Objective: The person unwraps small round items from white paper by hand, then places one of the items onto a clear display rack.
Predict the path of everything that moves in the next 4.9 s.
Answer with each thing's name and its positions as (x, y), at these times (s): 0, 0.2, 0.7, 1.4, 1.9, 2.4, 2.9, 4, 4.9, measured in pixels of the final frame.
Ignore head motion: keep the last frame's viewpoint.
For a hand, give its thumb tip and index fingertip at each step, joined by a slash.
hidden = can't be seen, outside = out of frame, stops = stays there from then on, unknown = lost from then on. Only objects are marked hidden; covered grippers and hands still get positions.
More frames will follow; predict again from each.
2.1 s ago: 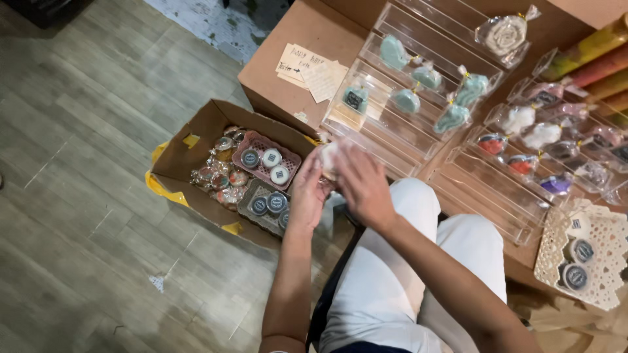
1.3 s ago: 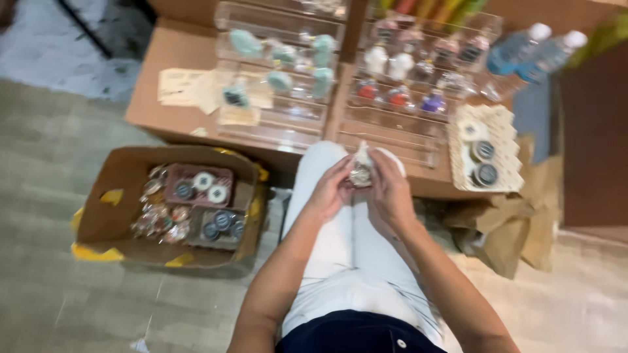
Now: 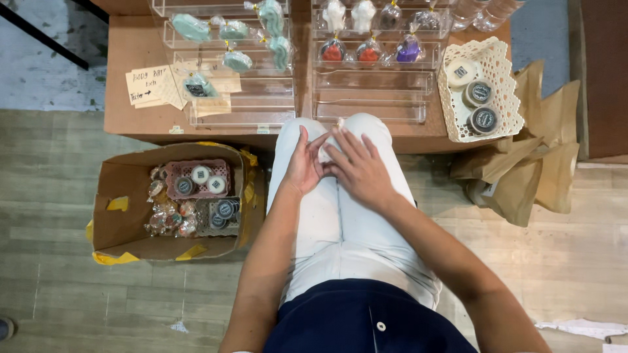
wrapped cream rose-shaped soap: (330, 151) (332, 150) (338, 148) (335, 148) (335, 145) (336, 144) (343, 140) (358, 127) (350, 135)
white tissue paper: hidden hidden (345, 168) (349, 136) (353, 140) (325, 125) (336, 124) (337, 131) (340, 119)
left hand: (302, 132)/(336, 136) (301, 130)/(336, 137) (316, 130)/(345, 136) (333, 143)/(339, 139) (335, 138)/(339, 135) (321, 138)/(317, 124) (330, 148)/(336, 139) (347, 144)/(348, 143) (335, 136)/(332, 133)
right hand: (330, 174)/(325, 150) (323, 167)/(319, 150) (356, 177)/(344, 165) (356, 148)/(349, 137) (361, 143)/(361, 130) (336, 148)/(336, 132) (346, 141)/(346, 129) (353, 138)/(367, 120) (344, 143)/(360, 124)

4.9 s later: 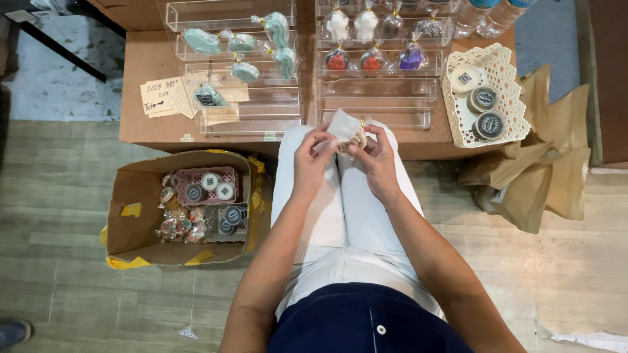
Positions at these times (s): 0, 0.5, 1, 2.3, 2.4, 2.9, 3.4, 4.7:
wrapped cream rose-shaped soap: (353, 141) (354, 140) (352, 148) (344, 145) (344, 147) (349, 170) (350, 161) (347, 142)
white tissue paper: (342, 126) (334, 132) (348, 136) (327, 137) (322, 138) (344, 152) (361, 133) (368, 138)
left hand: (338, 142)/(335, 139) (335, 143)/(325, 128) (341, 136)/(341, 126) (333, 142)/(348, 146) (354, 155)/(349, 147) (353, 185)/(347, 170) (353, 169)/(351, 147) (352, 143)/(346, 134)
right hand: (348, 149)/(363, 130) (349, 147)/(364, 129) (342, 155)/(350, 133) (349, 148)/(353, 127) (350, 148)/(350, 130) (347, 161)/(343, 142) (362, 122)/(359, 118) (374, 150)/(368, 145)

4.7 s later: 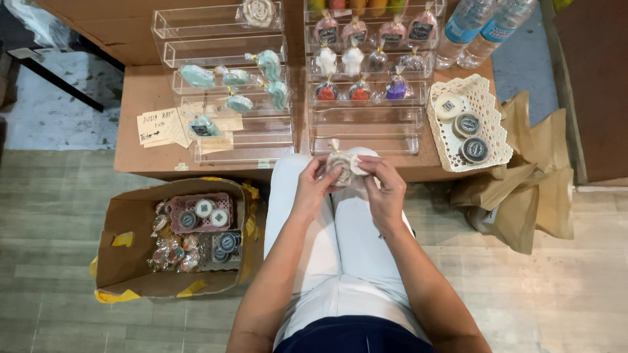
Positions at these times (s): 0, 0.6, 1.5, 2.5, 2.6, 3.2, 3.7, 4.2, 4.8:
wrapped cream rose-shaped soap: (339, 169) (343, 168) (348, 169) (360, 161) (357, 163) (334, 172) (347, 168) (342, 166) (326, 145)
white tissue paper: (359, 165) (347, 196) (344, 151) (326, 168) (321, 181) (331, 190) (312, 158) (336, 194) (347, 142)
left hand: (344, 169)/(338, 161) (343, 164)/(343, 154) (329, 175)/(338, 158) (322, 191)/(329, 176) (318, 187)/(321, 173) (339, 174)/(335, 157) (315, 161)/(313, 156) (348, 171)/(346, 161) (330, 149)/(325, 139)
right hand: (365, 176)/(359, 172) (351, 180)/(351, 172) (349, 177)/(355, 164) (365, 167)/(370, 160) (362, 169)/(366, 161) (344, 178)/(342, 155) (358, 170)/(353, 157) (367, 165)/(351, 158) (343, 147)/(341, 137)

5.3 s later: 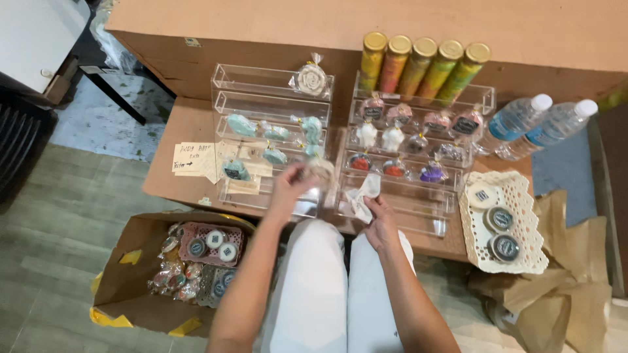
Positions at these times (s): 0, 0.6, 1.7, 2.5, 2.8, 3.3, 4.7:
wrapped cream rose-shaped soap: (318, 175) (273, 66) (281, 78) stops
white tissue paper: (363, 197) (336, 189) (330, 189) (262, 214) (242, 236) (218, 235) (236, 274)
left hand: (323, 184)/(313, 170) (285, 68)/(272, 47) (267, 79)/(253, 61) (267, 221)/(264, 217) (238, 234)/(235, 233) (194, 251)/(195, 253) (170, 248)/(154, 246)
right hand: (363, 200)/(364, 189) (339, 191)/(340, 192) (324, 191)/(331, 174) (267, 221)/(265, 213) (243, 242)/(244, 238) (226, 239)/(215, 237) (238, 281)/(238, 279)

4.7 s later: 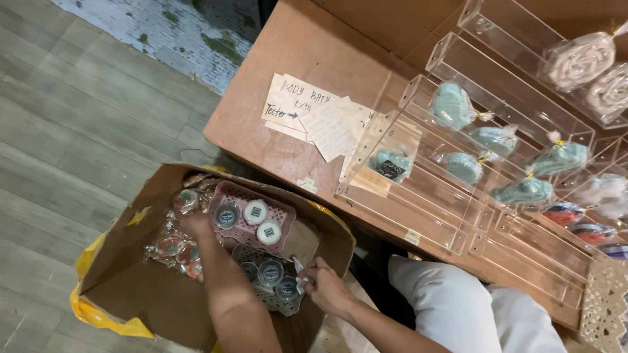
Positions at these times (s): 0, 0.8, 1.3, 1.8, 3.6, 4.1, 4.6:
white tissue paper: (299, 275) (313, 267) (330, 273) (395, 277) (548, 318) (561, 327) (567, 345)
wrapped round multicolored soap: (186, 202) (177, 232) (225, 265) (372, 274) (532, 341) (545, 351) outside
left hand: (197, 209)/(171, 200) (176, 221)/(166, 218) (222, 266)/(211, 264) (370, 292)/(359, 279) unknown
right hand: (305, 288)/(299, 281) (313, 275)/(305, 267) (326, 274)/(326, 265) (400, 277)/(397, 260) (544, 324)/(541, 321) (558, 332)/(551, 329) (566, 352)/(552, 345)

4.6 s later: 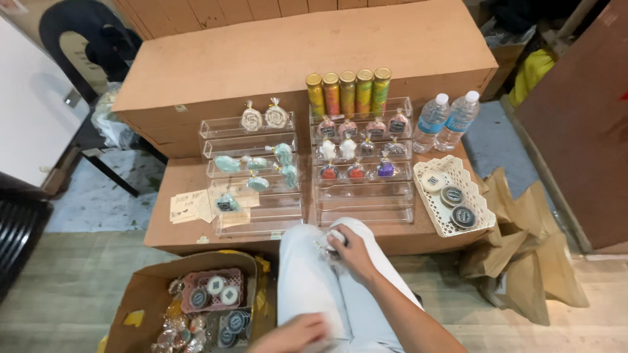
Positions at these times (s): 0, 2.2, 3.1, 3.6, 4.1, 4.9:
white tissue paper: (334, 238) (349, 221) (356, 217) (349, 221) (377, 221) (370, 231)
wrapped round multicolored soap: (334, 254) (347, 236) (361, 235) (367, 237) (374, 239) (351, 241)
left hand: (327, 337)/(326, 345) (388, 317)/(418, 298) (349, 226)/(358, 220) (348, 220)/(358, 215) (377, 217)/(386, 217) (343, 228)/(359, 228)
right hand: (330, 242)/(331, 244) (346, 231)/(346, 217) (370, 229)/(366, 213) (354, 238)/(351, 219) (383, 232)/(378, 214) (374, 240)/(368, 230)

